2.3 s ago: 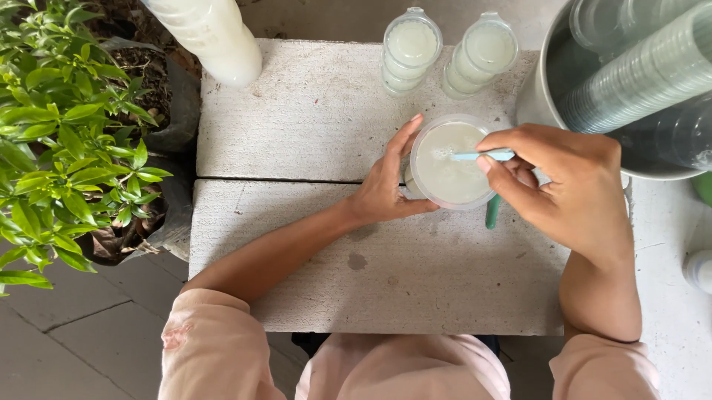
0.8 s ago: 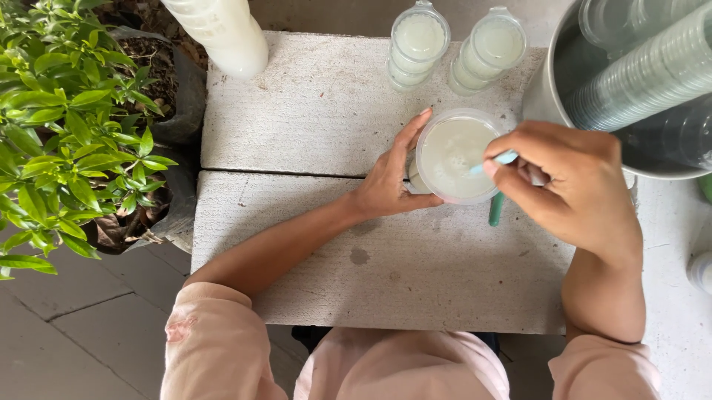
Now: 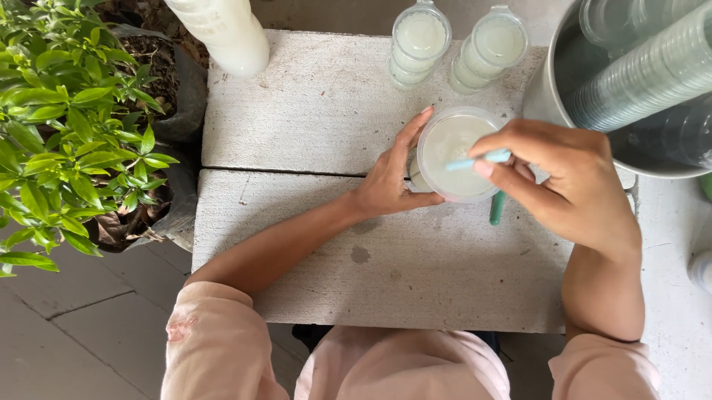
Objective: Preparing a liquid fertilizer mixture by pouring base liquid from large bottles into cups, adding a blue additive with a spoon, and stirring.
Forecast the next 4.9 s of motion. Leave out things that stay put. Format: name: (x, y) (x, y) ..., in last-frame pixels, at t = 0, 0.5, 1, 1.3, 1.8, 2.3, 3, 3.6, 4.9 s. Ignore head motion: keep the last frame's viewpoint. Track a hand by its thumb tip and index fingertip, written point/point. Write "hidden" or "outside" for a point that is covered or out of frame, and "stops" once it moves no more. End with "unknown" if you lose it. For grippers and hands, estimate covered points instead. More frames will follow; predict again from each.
light blue plastic spoon: (473, 162) (492, 164) (476, 159) (482, 153) (479, 170) (490, 160) (493, 151) (480, 150) (475, 155)
right hand: (482, 161)/(476, 162) (495, 157)/(491, 162) (484, 160)/(480, 165) (488, 154)/(487, 159) (481, 164)/(480, 167) (494, 152)/(492, 158) (496, 140)/(503, 149) (484, 147)/(487, 154) (474, 152)/(478, 156)

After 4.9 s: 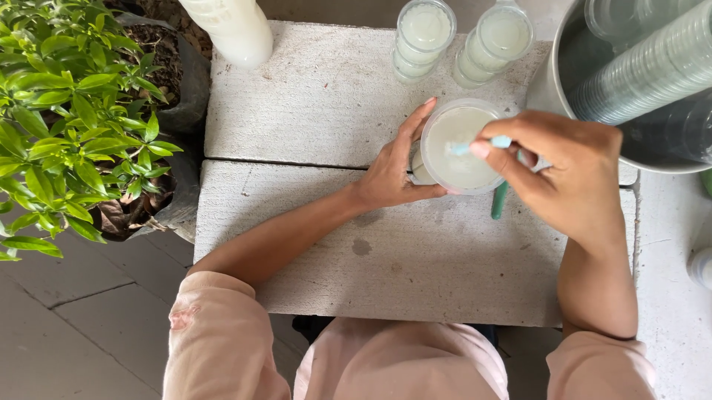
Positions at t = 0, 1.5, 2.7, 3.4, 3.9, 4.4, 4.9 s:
light blue plastic spoon: (478, 146) (488, 144) (488, 136) (477, 143) (491, 126) (476, 146) (481, 147)
right hand: (477, 143)/(482, 147) (484, 127)/(493, 135) (483, 117)/(494, 136) (470, 124)/(483, 139) (484, 113)/(494, 127) (472, 131)/(485, 141) (471, 132)/(485, 145)

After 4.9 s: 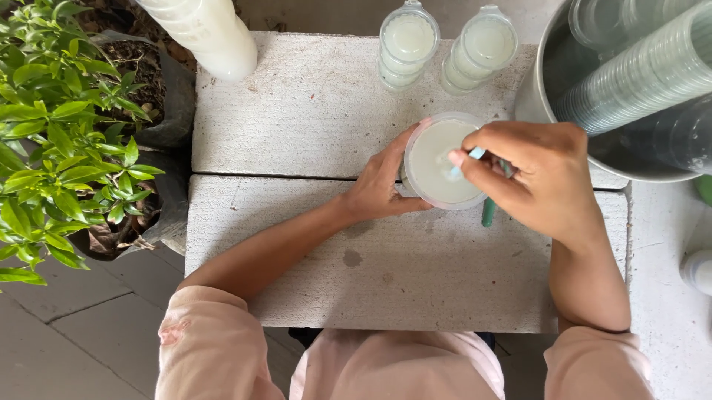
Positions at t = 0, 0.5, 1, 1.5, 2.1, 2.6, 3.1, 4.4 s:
light blue plastic spoon: (466, 161) (462, 153) (467, 161) (461, 142) (457, 167) (475, 152) (457, 163) (451, 169)
right hand: (456, 146)/(469, 158) (450, 146)/(460, 152) (457, 142)/(473, 157) (455, 135)/(465, 145) (449, 161)/(459, 165) (463, 142)/(476, 152) (449, 155)/(461, 160) (444, 161)/(456, 165)

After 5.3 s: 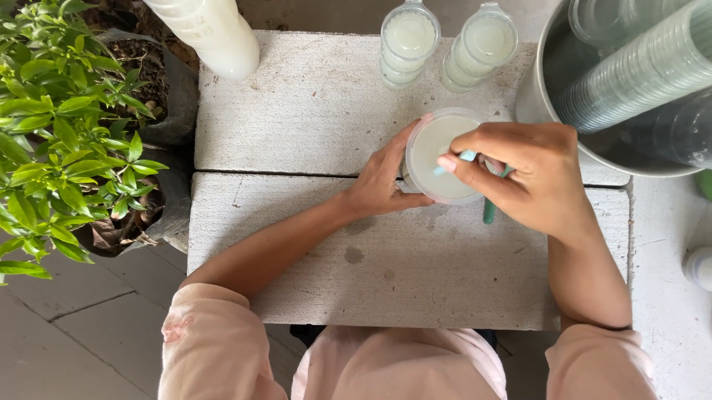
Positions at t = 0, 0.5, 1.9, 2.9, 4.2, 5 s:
light blue plastic spoon: (454, 163) (469, 147) (458, 166) (464, 158) (467, 160) (456, 163)
right hand: (446, 151)/(460, 159) (457, 138)/(468, 148) (449, 153)/(466, 164) (457, 137)/(469, 155) (461, 138)/(477, 158) (449, 148)/(463, 160)

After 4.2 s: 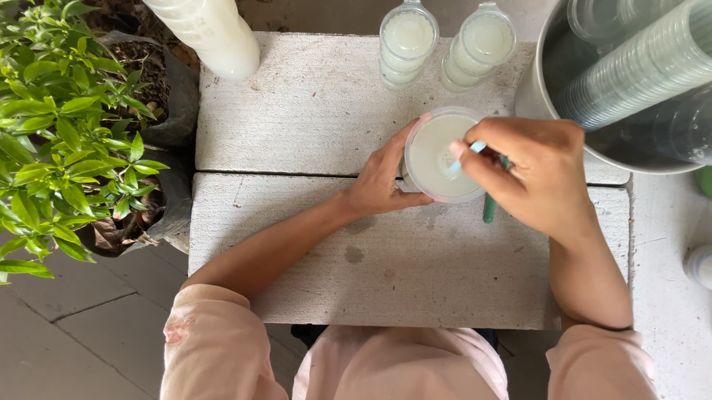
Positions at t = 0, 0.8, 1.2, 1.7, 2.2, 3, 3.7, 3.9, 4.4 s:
light blue plastic spoon: (465, 158) (454, 161) (454, 157) (469, 136) (461, 159) (462, 139) (473, 143) (456, 149) (463, 158)
right hand: (459, 135)/(475, 155) (447, 146)/(461, 158) (445, 142)/(460, 156) (464, 121)/(476, 138) (453, 139)/(465, 157) (456, 129)/(465, 142) (463, 126)/(475, 143) (451, 137)/(459, 150) (455, 137)/(469, 156)

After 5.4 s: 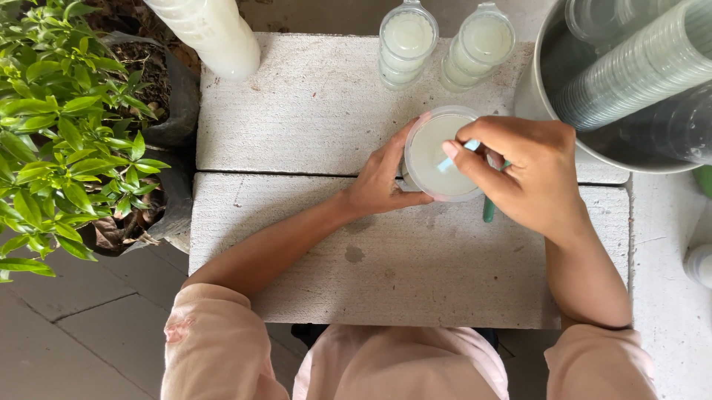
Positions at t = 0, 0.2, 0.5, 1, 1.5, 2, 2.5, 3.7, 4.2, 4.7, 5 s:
light blue plastic spoon: (457, 156) (471, 148) (471, 144) (453, 154) (469, 141) (455, 161) (469, 134) (459, 139) (459, 158) (473, 139) (471, 139)
right hand: (453, 138)/(463, 153) (467, 126)/(478, 146) (465, 125)/(477, 145) (446, 138)/(459, 150) (466, 123)/(478, 140) (447, 144)/(460, 157) (462, 121)/(473, 136) (456, 129)/(465, 141) (451, 140)/(461, 154) (463, 126)/(476, 142) (461, 126)/(475, 144)

